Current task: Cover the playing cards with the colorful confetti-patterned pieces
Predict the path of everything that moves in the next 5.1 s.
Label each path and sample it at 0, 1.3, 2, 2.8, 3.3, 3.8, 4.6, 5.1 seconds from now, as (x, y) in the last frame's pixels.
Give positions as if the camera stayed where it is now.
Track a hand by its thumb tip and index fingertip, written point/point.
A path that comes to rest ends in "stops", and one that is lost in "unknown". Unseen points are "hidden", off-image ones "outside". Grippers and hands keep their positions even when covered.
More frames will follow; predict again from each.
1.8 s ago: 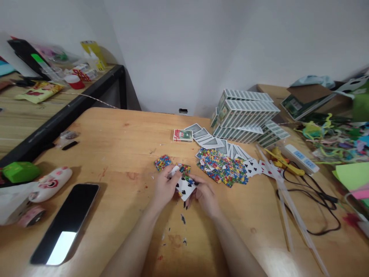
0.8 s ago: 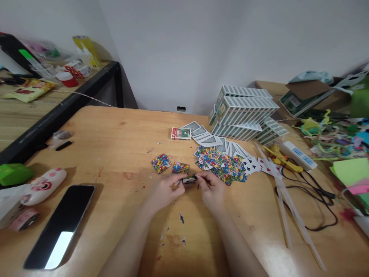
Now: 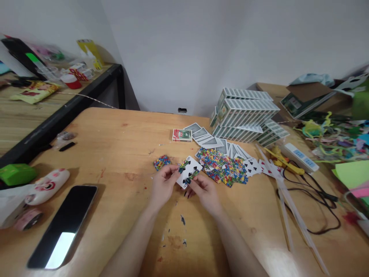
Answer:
spades playing card with confetti-patterned back: (189, 172) (183, 192) (183, 185) (189, 182) (189, 182) (189, 181) (190, 180) (189, 173)
left hand: (179, 171)/(180, 169) (183, 178)/(184, 179) (180, 174)/(181, 174) (186, 184)/(191, 178) (184, 186)/(192, 178) (184, 186)/(191, 176) (181, 181)/(186, 179) (182, 175)/(182, 165)
right hand: (189, 181)/(189, 183) (191, 186)/(187, 187) (190, 182)/(186, 180) (200, 181)/(192, 177) (200, 181)/(193, 178) (199, 180)/(193, 177) (203, 180)/(195, 176) (202, 174)/(198, 171)

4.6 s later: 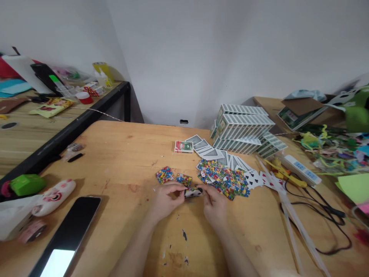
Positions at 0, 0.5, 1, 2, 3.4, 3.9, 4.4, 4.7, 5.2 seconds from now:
spades playing card with confetti-patterned back: (193, 192) (191, 185) (191, 189) (194, 190) (193, 188) (191, 187) (197, 185) stops
left hand: (184, 193)/(188, 191) (185, 186)/(184, 177) (184, 184)/(183, 177) (190, 194)/(187, 175) (185, 186)/(185, 175) (186, 186)/(185, 175) unknown
right hand: (205, 192)/(197, 188) (204, 186)/(200, 182) (199, 188)/(198, 175) (200, 186)/(200, 175) (200, 185)/(200, 174) (199, 185)/(200, 173) (204, 183)/(207, 171) stops

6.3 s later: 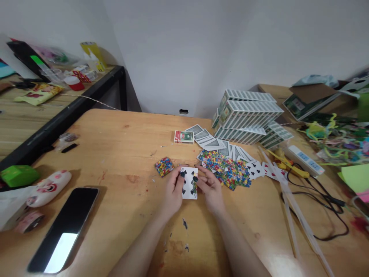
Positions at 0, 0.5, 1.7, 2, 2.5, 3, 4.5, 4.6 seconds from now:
spades playing card with confetti-patterned back: (189, 183) (191, 186) (191, 191) (192, 188) (191, 190) (192, 194) (186, 187) (186, 187)
left hand: (183, 176)/(187, 168) (183, 178)/(189, 173) (183, 181)/(188, 178) (185, 179)/(188, 175) (182, 181)/(186, 178) (183, 182)/(186, 183) (183, 175)/(188, 174) (183, 175)/(188, 174)
right hand: (196, 179)/(196, 169) (197, 178)/(195, 174) (199, 181)/(195, 179) (200, 179)/(197, 177) (197, 181)/(194, 179) (199, 183)/(194, 183) (194, 179)/(189, 179) (194, 179)/(189, 179)

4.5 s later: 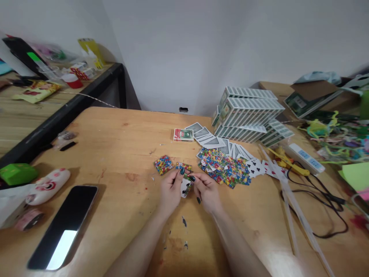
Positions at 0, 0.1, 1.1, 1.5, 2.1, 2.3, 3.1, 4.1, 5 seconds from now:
spades playing card with confetti-patterned back: (186, 185) (186, 186) (187, 176) (190, 176) (188, 177) (188, 178) (190, 179) (186, 182) (193, 177)
left hand: (183, 173)/(188, 172) (183, 173)/(188, 173) (182, 172)/(187, 169) (189, 173)/(190, 170) (184, 174)/(189, 174) (184, 175)/(190, 174) (187, 176)/(193, 175) (181, 176)/(184, 177) (190, 181)/(195, 177)
right hand: (193, 177)/(188, 177) (193, 177)/(188, 178) (194, 177)/(191, 175) (195, 178)/(193, 176) (194, 180)/(191, 179) (193, 180)/(191, 180) (193, 180)/(191, 181) (190, 183)/(182, 178) (201, 181)/(195, 176)

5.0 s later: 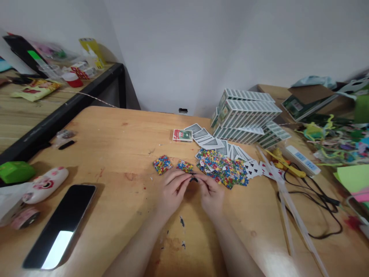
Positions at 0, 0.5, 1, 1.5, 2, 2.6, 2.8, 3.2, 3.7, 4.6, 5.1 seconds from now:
left hand: (188, 181)/(193, 177) (189, 184)/(193, 179) (189, 186)/(194, 178) (189, 184)/(194, 178) (188, 183)/(191, 180) (185, 180)/(184, 182) (186, 181)/(183, 183) (188, 184)/(191, 183) (188, 185)/(192, 178) (184, 175)/(180, 173) (183, 175)/(179, 176)
right hand: (199, 181)/(193, 177) (201, 179)/(196, 176) (203, 177)/(199, 175) (201, 177)/(198, 176) (197, 180)/(195, 176) (195, 186)/(189, 176) (194, 187)/(188, 176) (199, 183)/(195, 177) (204, 178)/(202, 179) (200, 173)/(198, 171) (200, 174)/(198, 167)

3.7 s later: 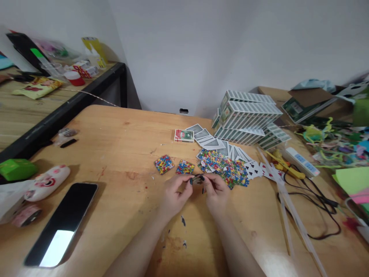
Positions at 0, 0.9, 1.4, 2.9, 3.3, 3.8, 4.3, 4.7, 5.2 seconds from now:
spades playing card with confetti-patterned back: (198, 179) (191, 174) (191, 174) (186, 182) (187, 184) (188, 185) (189, 187) (190, 186) (187, 190)
left hand: (190, 185)/(194, 178) (186, 175)/(182, 173) (185, 175)/(181, 176) (177, 177)/(181, 171) (179, 177)/(183, 172) (181, 177)/(185, 174) (183, 178)/(186, 175) (184, 178)/(188, 175) (182, 180)/(185, 181)
right hand: (206, 178)/(204, 179) (202, 173)/(199, 171) (202, 174)/(200, 167) (191, 179)/(189, 177) (194, 179)/(191, 178) (194, 179)/(192, 178) (194, 180)/(194, 179) (196, 180)/(196, 179) (194, 183)/(192, 181)

